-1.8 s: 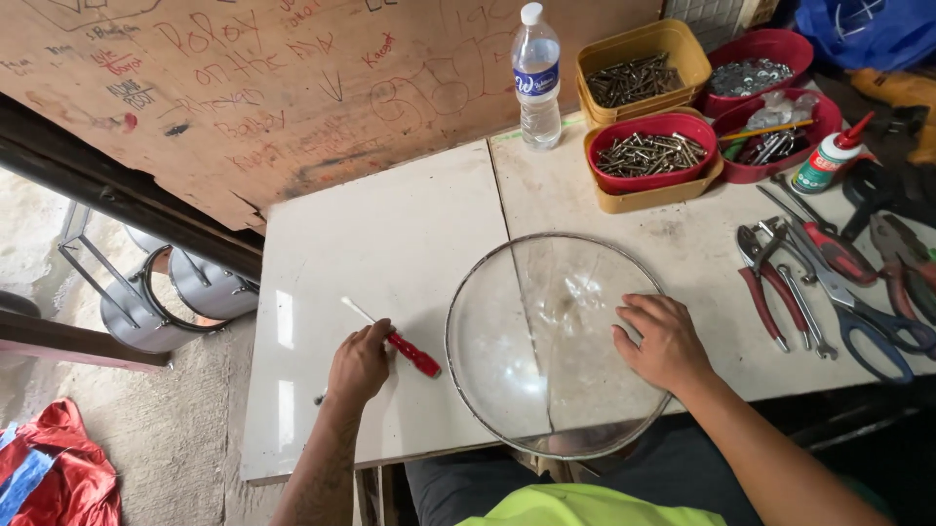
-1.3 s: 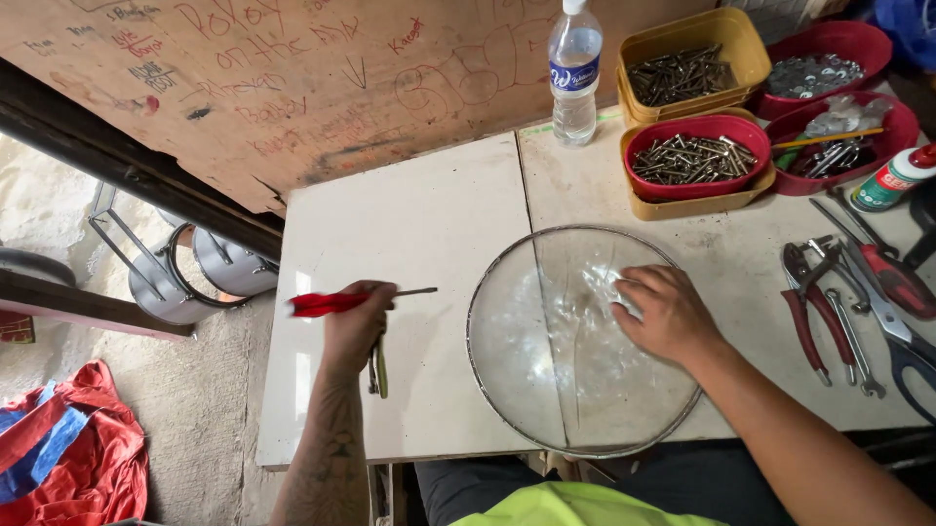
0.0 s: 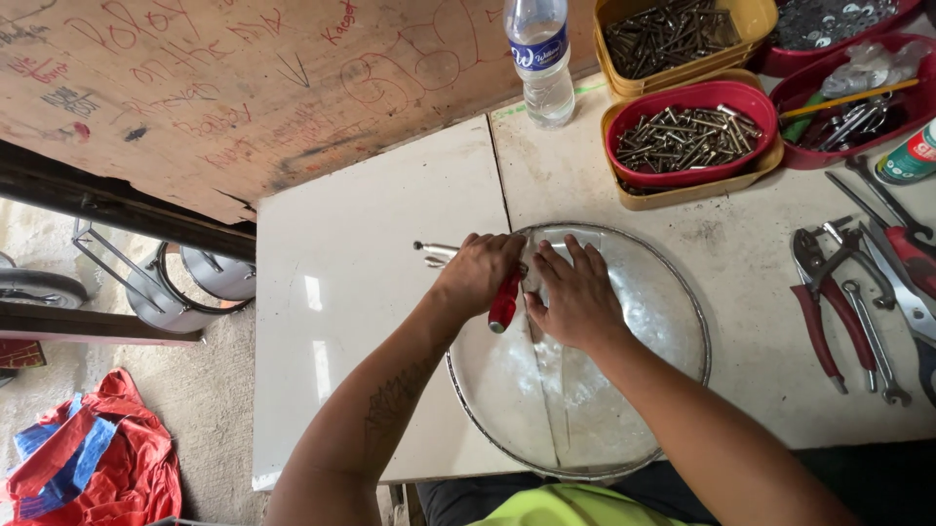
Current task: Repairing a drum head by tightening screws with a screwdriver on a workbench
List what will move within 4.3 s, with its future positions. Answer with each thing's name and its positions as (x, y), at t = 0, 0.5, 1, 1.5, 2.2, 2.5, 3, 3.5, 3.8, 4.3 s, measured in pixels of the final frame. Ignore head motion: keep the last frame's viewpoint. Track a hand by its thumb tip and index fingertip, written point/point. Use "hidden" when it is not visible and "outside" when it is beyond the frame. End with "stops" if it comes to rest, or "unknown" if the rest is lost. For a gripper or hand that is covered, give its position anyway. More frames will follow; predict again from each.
red-handled screwdriver clamped in locking pliers: (506, 285) (505, 287) (512, 289) (512, 287) (515, 281) (519, 281) (522, 287) (523, 281) stops

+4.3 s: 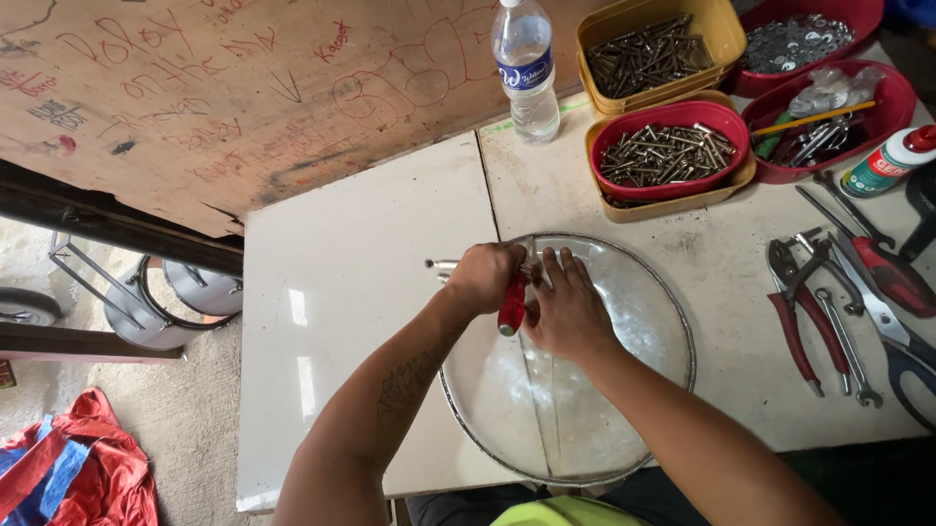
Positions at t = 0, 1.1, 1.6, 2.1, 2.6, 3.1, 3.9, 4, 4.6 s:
left hand: (518, 277)/(514, 275) (522, 283)/(522, 278) (522, 276)/(520, 271) (522, 279)/(521, 278) (528, 274)/(524, 270) (533, 279)/(533, 273) stops

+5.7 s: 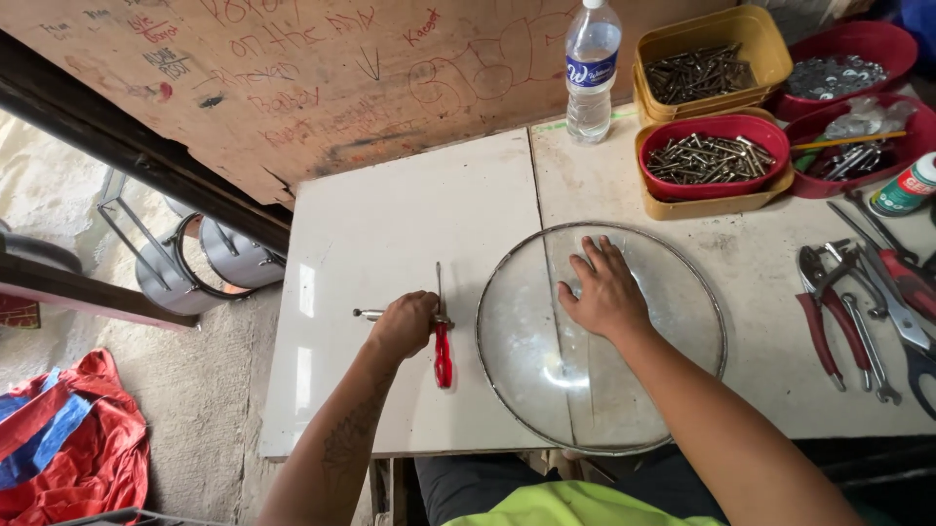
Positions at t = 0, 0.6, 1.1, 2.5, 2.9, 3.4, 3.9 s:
left hand: (431, 326)/(430, 318) (412, 265)/(395, 257) (415, 273)/(401, 270) stops
right hand: (560, 286)/(573, 257) (578, 298)/(588, 262) (624, 306)/(639, 277) stops

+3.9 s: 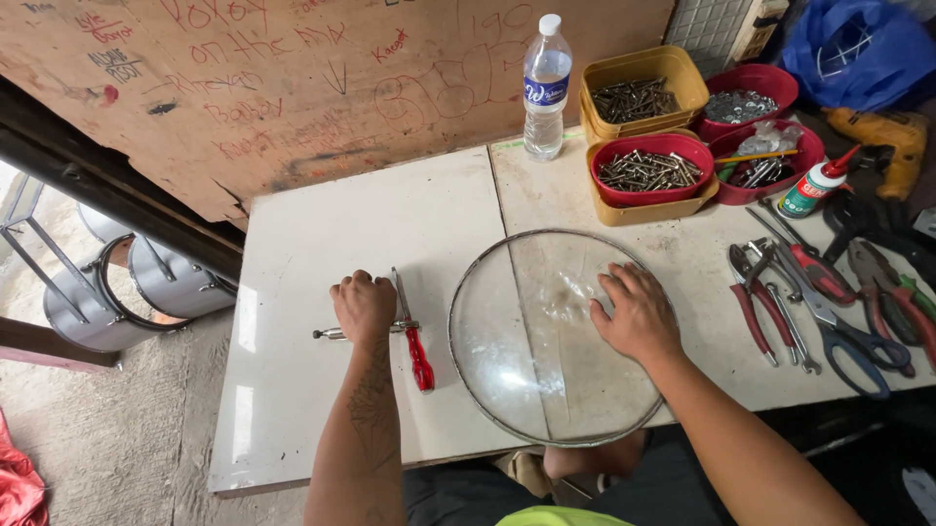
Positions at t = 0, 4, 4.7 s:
left hand: (381, 285)/(372, 286) (402, 334)/(393, 306) (406, 333)/(407, 318)
right hand: (593, 303)/(600, 277) (855, 370)/(880, 358) (627, 389)/(631, 356)

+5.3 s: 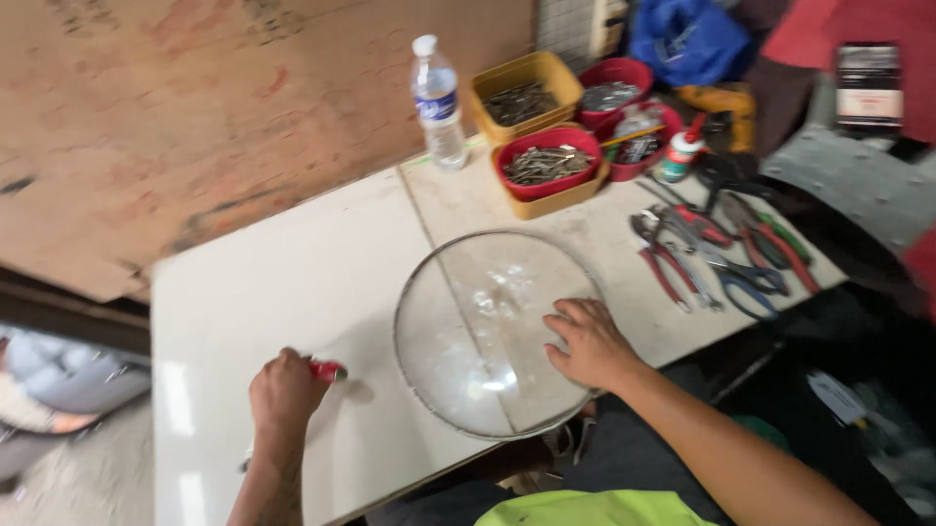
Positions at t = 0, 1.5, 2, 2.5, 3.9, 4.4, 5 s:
red-handled screwdriver clamped in locking pliers: (310, 373) (441, 296) (434, 294) (437, 295) (444, 297) (430, 306) (428, 305)
left hand: (317, 371)/(299, 380) (448, 280)/(448, 275) (447, 281)/(441, 275) (442, 289)/(436, 281) (453, 284)/(445, 281) (435, 295)/(428, 291) (435, 293)/(428, 290)
right hand: (546, 350)/(544, 321) (489, 324)/(479, 289) (488, 325)/(477, 290) (487, 324)/(478, 291) (488, 326)/(476, 291) (481, 317)/(470, 271) (470, 300)/(456, 275)

